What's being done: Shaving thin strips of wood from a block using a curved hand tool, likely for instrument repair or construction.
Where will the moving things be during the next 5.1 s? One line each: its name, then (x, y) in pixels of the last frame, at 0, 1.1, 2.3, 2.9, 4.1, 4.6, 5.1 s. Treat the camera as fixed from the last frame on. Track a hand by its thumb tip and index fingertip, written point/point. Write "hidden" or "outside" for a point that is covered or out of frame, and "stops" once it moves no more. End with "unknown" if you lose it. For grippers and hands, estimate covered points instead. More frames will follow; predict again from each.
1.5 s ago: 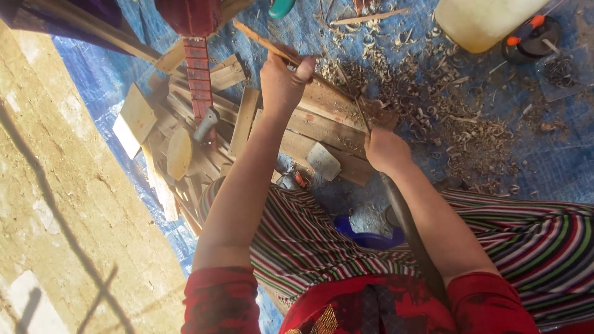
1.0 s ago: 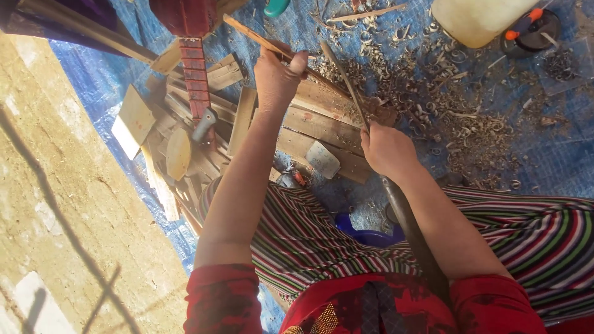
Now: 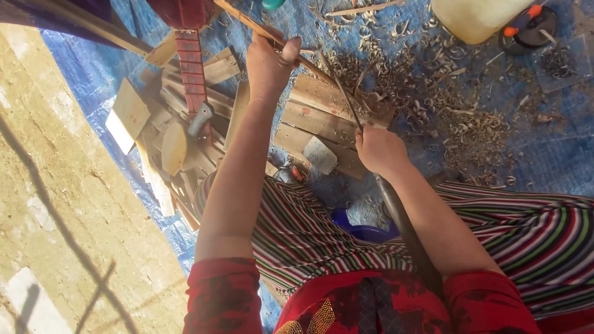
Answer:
long wooden plank: (286, 48) (278, 52) (284, 68) (284, 71) (291, 79) (291, 80) (286, 79)
left hand: (298, 39)/(280, 38) (283, 36)/(267, 41) (284, 46)/(260, 57) (285, 53)/(262, 69) (295, 75)/(287, 75) (293, 81)/(287, 79) (287, 79)/(283, 80)
right hand: (360, 134)/(368, 136) (377, 140)/(379, 140) (360, 132)/(369, 135) (352, 129)/(362, 128) (360, 132)/(368, 130) (359, 129)/(368, 127) (369, 128)/(376, 128)

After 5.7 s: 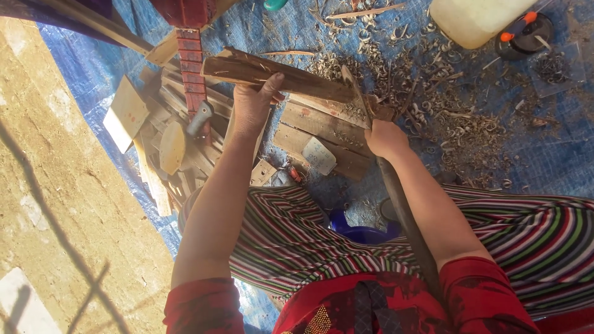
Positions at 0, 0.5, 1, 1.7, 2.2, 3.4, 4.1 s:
long wooden plank: (278, 77) (295, 87) (292, 88) (277, 88) (270, 74) (289, 52) (331, 60)
long-handled hooked knife: (386, 169) (380, 168) (369, 170) (382, 169) (389, 164) (386, 169) (382, 174)
left hand: (281, 76)/(276, 80) (304, 81)/(308, 99) (292, 80)/(296, 82) (279, 77)/(281, 65) (267, 67)/(272, 54) (327, 99)/(275, 21) (356, 110)/(318, 57)
right hand: (370, 131)/(377, 126) (364, 129)/(371, 127) (349, 126)/(355, 128) (361, 127)/(370, 122) (366, 122)/(362, 114) (376, 130)/(357, 100) (369, 130)/(354, 105)

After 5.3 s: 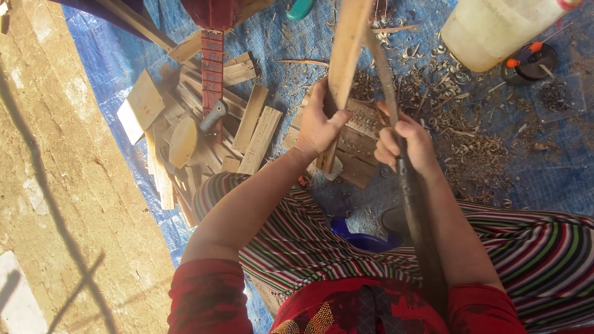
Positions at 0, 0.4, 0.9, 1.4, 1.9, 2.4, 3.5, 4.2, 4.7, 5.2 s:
long wooden plank: (343, 70) (391, 96) (379, 102) (343, 111) (346, 110) (306, 97) (319, 101) (317, 100) stops
long-handled hooked knife: (405, 167) (378, 175) (398, 173) (384, 177) (405, 180) (430, 180) (377, 188) (378, 178) stops
left hand: (350, 112)/(329, 75) (340, 124)/(358, 129) (380, 178)/(359, 69) (353, 117)/(365, 100) (345, 114)/(353, 104) (299, 93)/(302, 75) (311, 98)/(310, 82) (313, 94)/(305, 77) (320, 94)/(312, 78) (325, 96)/(318, 79)
right hand: (397, 124)/(376, 102) (359, 156)/(376, 97) (389, 130)/(374, 105) (367, 136)/(355, 108) (389, 130)/(383, 106) (423, 129)/(419, 126) (356, 144)/(360, 147) (350, 144)/(338, 146) stops

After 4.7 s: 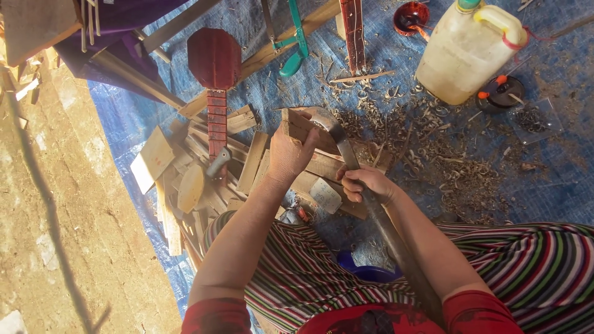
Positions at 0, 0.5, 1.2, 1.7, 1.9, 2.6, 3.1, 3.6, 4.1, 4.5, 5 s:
long wooden plank: (312, 134) (313, 133) (312, 133) (315, 131) (313, 131) (315, 133) (323, 143) (323, 140) (313, 140) (315, 134) (321, 140)
long-handled hooked knife: (373, 204) (373, 205) (373, 205) (375, 206) (376, 207) (382, 213) (379, 205) (386, 206) (409, 212) (381, 203) (381, 203)
left hand: (317, 131)/(309, 119) (321, 133)/(314, 119) (319, 134)/(313, 117) (334, 134)/(313, 112) (310, 125)/(308, 119) (313, 128)/(309, 121) (324, 139)/(319, 132) (328, 142)/(329, 140) (308, 138)/(309, 132) (312, 131)/(314, 120) (321, 137)/(320, 129)
right hand: (349, 173)/(337, 174) (352, 174)/(339, 175) (350, 174)/(337, 175) (351, 171)/(337, 174) (349, 174)/(348, 192) (352, 176)/(353, 176) (351, 159)/(343, 142) (358, 162)/(354, 143) (385, 166)/(389, 160) (358, 157)/(350, 139) (354, 158)/(347, 139)

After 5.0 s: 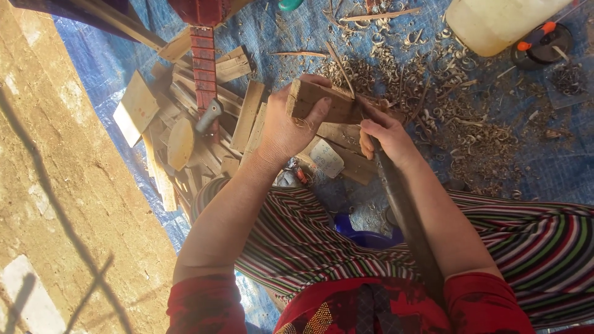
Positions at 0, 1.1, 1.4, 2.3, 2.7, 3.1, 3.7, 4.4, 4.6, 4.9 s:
long wooden plank: (327, 103) (328, 96) (328, 94) (336, 97) (336, 99) (339, 95) (326, 86) (322, 86) stops
long-handled hooked knife: (388, 173) (389, 173) (384, 172) (386, 171) (385, 168) (398, 171) (424, 175) (388, 182) (383, 180) (381, 182)
left hand: (327, 100)/(327, 89) (332, 95)/(329, 78) (336, 97)/(331, 79) (346, 100)/(339, 83) (346, 103)/(339, 82) (340, 99)/(341, 78) (309, 81)/(313, 61) (306, 80)/(307, 68) stops
right hand: (363, 122)/(356, 99) (368, 118)/(359, 105) (360, 119)/(351, 94) (365, 121)/(352, 91) (365, 120)/(354, 93) (377, 120)/(369, 93) (412, 127)/(405, 121) (360, 127)/(360, 110) (359, 126)/(352, 107) (355, 132)/(355, 108)

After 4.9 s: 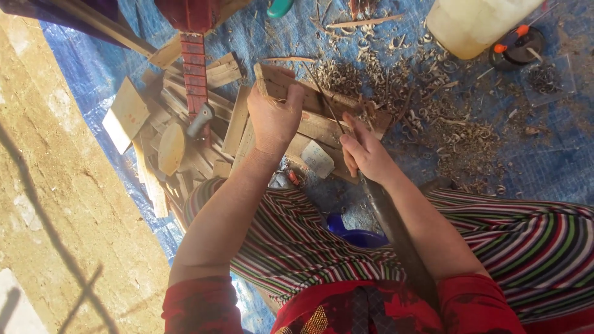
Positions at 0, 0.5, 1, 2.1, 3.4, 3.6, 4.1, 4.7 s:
long wooden plank: (308, 95) (304, 99) (308, 101) (306, 98) (257, 75) (263, 78) (287, 69) (381, 116)
long-handled hooked knife: (371, 186) (371, 186) (376, 183) (378, 183) (403, 180) (420, 174) (443, 172) (452, 187)
left hand: (290, 87)/(292, 75) (289, 92)/(292, 81) (297, 94)/(299, 86) (287, 94)/(287, 79) (208, 61)/(195, 51) (193, 57)/(186, 50) (146, 18)/outside (371, 121)/(375, 112)
right hand: (344, 137)/(343, 113) (343, 136)/(350, 112) (357, 135)/(348, 128) (352, 147)/(349, 141) (383, 140)/(380, 147) (403, 129)/(391, 116) (461, 111)/(450, 149) (475, 117)/(458, 161)

